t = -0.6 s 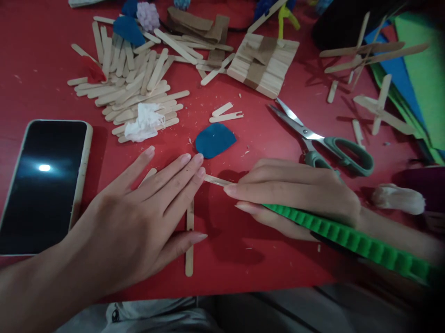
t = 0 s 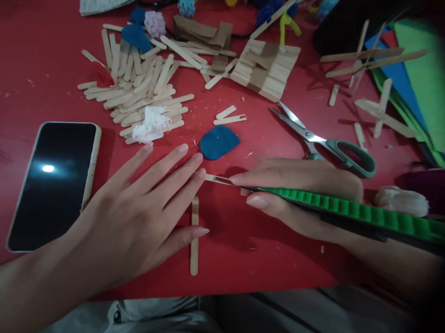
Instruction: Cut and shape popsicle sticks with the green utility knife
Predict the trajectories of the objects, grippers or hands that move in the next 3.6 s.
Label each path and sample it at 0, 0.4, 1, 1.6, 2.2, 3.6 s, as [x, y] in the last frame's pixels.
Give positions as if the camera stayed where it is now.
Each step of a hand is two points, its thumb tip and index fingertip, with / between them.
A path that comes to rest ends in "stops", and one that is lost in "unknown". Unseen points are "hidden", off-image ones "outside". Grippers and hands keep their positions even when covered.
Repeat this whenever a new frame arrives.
green utility knife: [337, 208] [354, 201] [350, 195] [340, 192] [332, 198] [317, 215]
plain wooden popsicle stick: [220, 180] [224, 180] [222, 174] [223, 177] [213, 176] [207, 181]
left hand: [204, 225]/[216, 180] [200, 226]/[212, 181] [206, 222]/[214, 179] [211, 240]/[216, 199] [185, 202]/[199, 191] [185, 181]/[181, 185]
right hand: [244, 200]/[231, 192] [249, 189]/[235, 183] [256, 180]/[235, 174] [249, 172]/[232, 158] [245, 183]/[231, 169] [245, 209]/[231, 187]

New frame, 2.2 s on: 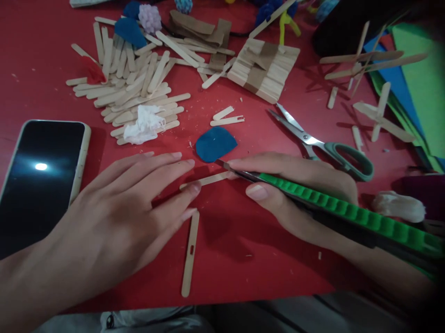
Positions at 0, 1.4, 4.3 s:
green utility knife: [334, 209] [318, 228] [290, 218]
plain wooden popsicle stick: [208, 180] [201, 186] hidden
left hand: [178, 208]/[194, 196] [179, 186]/[175, 190] unknown
right hand: [241, 190]/[227, 174] [241, 218]/[226, 194] [218, 238]/[204, 205]

